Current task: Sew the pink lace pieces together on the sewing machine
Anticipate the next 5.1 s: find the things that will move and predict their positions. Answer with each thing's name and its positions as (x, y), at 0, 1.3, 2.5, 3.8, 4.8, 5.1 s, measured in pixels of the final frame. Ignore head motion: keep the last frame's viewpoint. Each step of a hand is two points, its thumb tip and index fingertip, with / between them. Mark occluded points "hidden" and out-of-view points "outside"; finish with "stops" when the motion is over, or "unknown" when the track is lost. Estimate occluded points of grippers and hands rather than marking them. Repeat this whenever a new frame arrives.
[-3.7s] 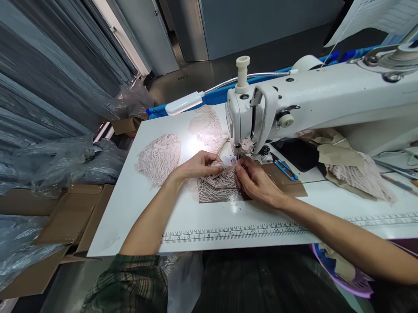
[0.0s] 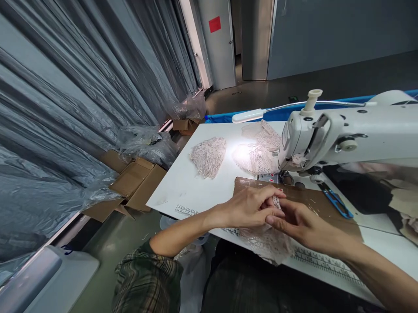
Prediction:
pink lace piece: (266, 229) (277, 208) (334, 220) (310, 203) (257, 205) (256, 189)
left hand: (284, 215)/(287, 201) (224, 258)/(223, 264) (296, 213)/(302, 217) (279, 208)/(284, 208) (268, 184)/(266, 178) (265, 164)/(266, 164)
right hand: (270, 223)/(258, 211) (288, 183)/(287, 187) (314, 190)/(320, 193) (306, 182)/(310, 190) (281, 219)/(273, 204) (280, 207)/(271, 193)

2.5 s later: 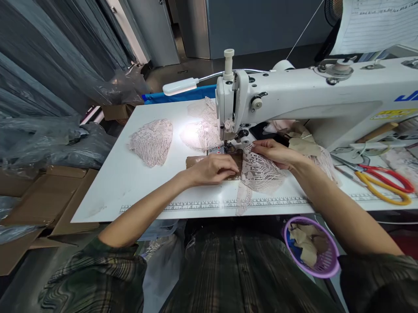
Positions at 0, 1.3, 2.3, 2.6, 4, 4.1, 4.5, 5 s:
pink lace piece: (259, 172) (245, 165) (208, 180) (206, 166) (214, 164) (214, 166) (211, 169) (211, 162)
left hand: (235, 176)/(240, 178) (225, 177)/(229, 175) (214, 158)/(212, 154) (210, 141)/(212, 141) (212, 168)/(217, 169) (215, 172)/(217, 174) (211, 178)/(210, 184) (212, 177)/(214, 174)
right hand: (245, 153)/(250, 155) (241, 148)/(245, 155) (227, 185)/(221, 175) (226, 176)/(218, 166) (230, 189)/(221, 189) (231, 190)/(222, 192) (233, 175)/(221, 168) (233, 164)/(222, 158)

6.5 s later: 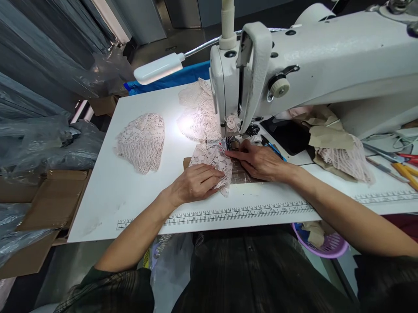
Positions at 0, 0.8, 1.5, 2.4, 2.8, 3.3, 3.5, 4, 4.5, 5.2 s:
left hand: (222, 187)/(220, 185) (219, 185)/(224, 182) (221, 186)/(223, 182) (223, 170)/(224, 159) (225, 172)/(226, 158) (226, 166)/(228, 153) stops
right hand: (240, 161)/(225, 153) (243, 165)/(227, 161) (243, 177)/(227, 168) (240, 172)/(226, 171) (240, 173)/(226, 170) (240, 169)/(227, 164) stops

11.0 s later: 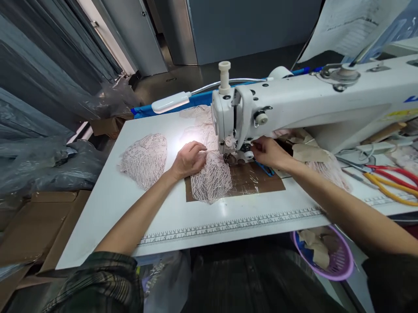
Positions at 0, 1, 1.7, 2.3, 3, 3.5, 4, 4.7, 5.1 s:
pink lace piece: (211, 177) (212, 171) (212, 170) (212, 169) (211, 170) (210, 168) (209, 166) (209, 161) (210, 162)
left hand: (204, 156)/(206, 153) (221, 188)/(224, 181) (227, 189)/(230, 185) (227, 185)/(228, 184) (225, 187)/(228, 186) (227, 189)/(227, 188) (224, 184)/(227, 179) (221, 170)/(223, 170) (225, 177)/(225, 179)
right hand: (246, 149)/(244, 149) (239, 192)/(227, 190) (241, 172)/(232, 172) (240, 188)/(228, 188) (242, 176)/(229, 169) (241, 183)/(225, 177) (235, 178)/(227, 170) (240, 176)/(231, 170) (240, 181)/(227, 177)

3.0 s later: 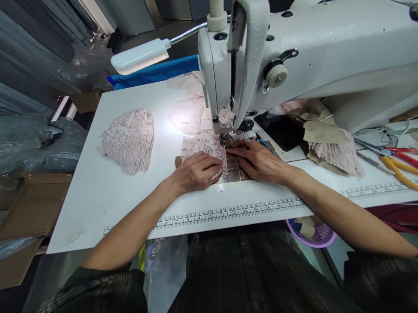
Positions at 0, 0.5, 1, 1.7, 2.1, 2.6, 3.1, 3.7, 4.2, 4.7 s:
pink lace piece: (204, 153) (203, 151) (202, 148) (201, 143) (202, 144) (204, 142) (204, 143) (202, 145) stops
left hand: (220, 173)/(223, 171) (221, 174)/(222, 173) (218, 169)/(222, 163) (215, 153)/(217, 153) (220, 162)/(219, 163) (218, 161)/(220, 161) (221, 164)/(223, 163) (221, 165)/(223, 165) (221, 165)/(224, 165) (222, 170)/(223, 164)
right hand: (240, 159)/(225, 151) (238, 167)/(220, 161) (231, 162)/(222, 153) (237, 159)/(227, 153) (237, 166)/(222, 161) (237, 168)/(223, 163) (237, 168)/(223, 164) (239, 160)/(224, 154) (238, 162)/(222, 159) (237, 164)/(223, 157)

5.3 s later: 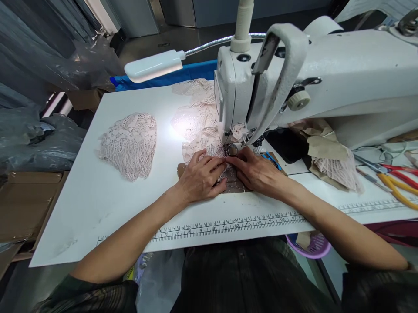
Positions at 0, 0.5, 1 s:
left hand: (226, 179)/(228, 169) (223, 177)/(226, 163) (223, 176)/(225, 158)

